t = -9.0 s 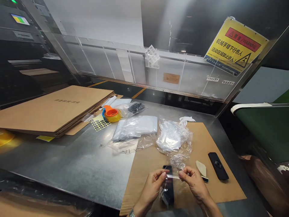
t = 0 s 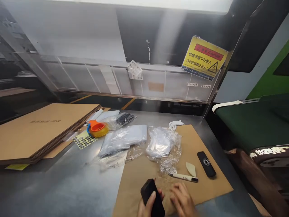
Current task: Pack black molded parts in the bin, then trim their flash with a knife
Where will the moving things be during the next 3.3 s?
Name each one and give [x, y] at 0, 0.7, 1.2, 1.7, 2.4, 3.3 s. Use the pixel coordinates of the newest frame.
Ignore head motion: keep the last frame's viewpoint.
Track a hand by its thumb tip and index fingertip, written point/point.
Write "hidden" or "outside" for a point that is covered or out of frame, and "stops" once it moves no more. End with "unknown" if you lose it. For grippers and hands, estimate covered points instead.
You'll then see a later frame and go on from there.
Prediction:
black molded plastic part: [153, 198] outside outside outside outside outside
beige wedge-shaped sponge: [191, 169] outside outside outside [162, 216] outside
left hand: [156, 193]/[157, 182] outside outside/[157, 208] [137, 193]/[150, 185] [145, 205]/[169, 207] [143, 191]/[150, 195]

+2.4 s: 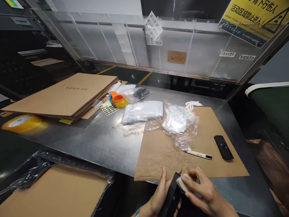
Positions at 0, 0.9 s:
black molded plastic part: [172, 196] [165, 177]
beige wedge-shaped sponge: [184, 183] [173, 199]
left hand: [165, 168]/[185, 174] [162, 157]/[169, 162]
right hand: [190, 191]/[180, 176] [178, 203]/[173, 195]

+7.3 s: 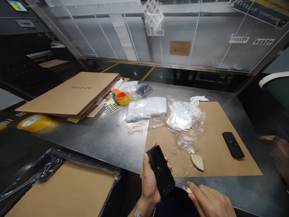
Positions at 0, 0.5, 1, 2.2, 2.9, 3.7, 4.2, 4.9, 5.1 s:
black molded plastic part: [160, 171] [161, 171] [165, 170] [186, 199] [178, 190] [183, 196] [178, 196] [176, 186] [175, 163]
trimming knife with cream handle: [189, 190] hidden hidden [194, 176] [194, 185] [198, 178] [210, 163] [215, 151] [213, 150]
left hand: [149, 153]/[155, 145] [150, 153]/[156, 144] [157, 151]/[167, 148] [179, 172]/[197, 200] [169, 165]/[174, 161] [176, 169]/[184, 167] [175, 168]/[186, 169] [170, 161]/[180, 163] [169, 149]/[170, 145]

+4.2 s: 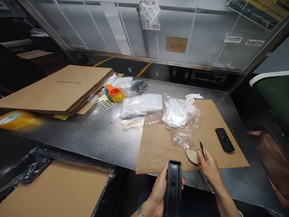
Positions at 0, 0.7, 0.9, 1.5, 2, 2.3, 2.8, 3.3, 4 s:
black molded plastic part: [173, 188] [171, 179] [170, 158] [169, 150] [169, 151] [167, 149] [167, 149] [167, 149] [170, 155]
trimming knife with cream handle: [204, 156] [208, 146] [207, 145] hidden hidden hidden hidden [214, 154] [214, 154]
small clear plastic bag: hidden hidden hidden hidden [176, 122] [178, 124] [185, 125] [180, 137] [152, 138]
left hand: [170, 162]/[181, 164] [166, 156]/[175, 158] [165, 144]/[165, 141] [164, 147]/[164, 136] [163, 146]/[163, 137] [177, 137]/[182, 130] [186, 130]/[189, 125] [174, 134]/[173, 134] [149, 146]/[152, 142]
right hand: [198, 151]/[197, 155] [209, 148]/[209, 143] [202, 143]/[202, 142] [185, 123]/[183, 122] [181, 122]/[184, 123] [183, 122]/[185, 124] [192, 123]/[192, 126] [185, 134]/[187, 138] [175, 159]/[174, 161]

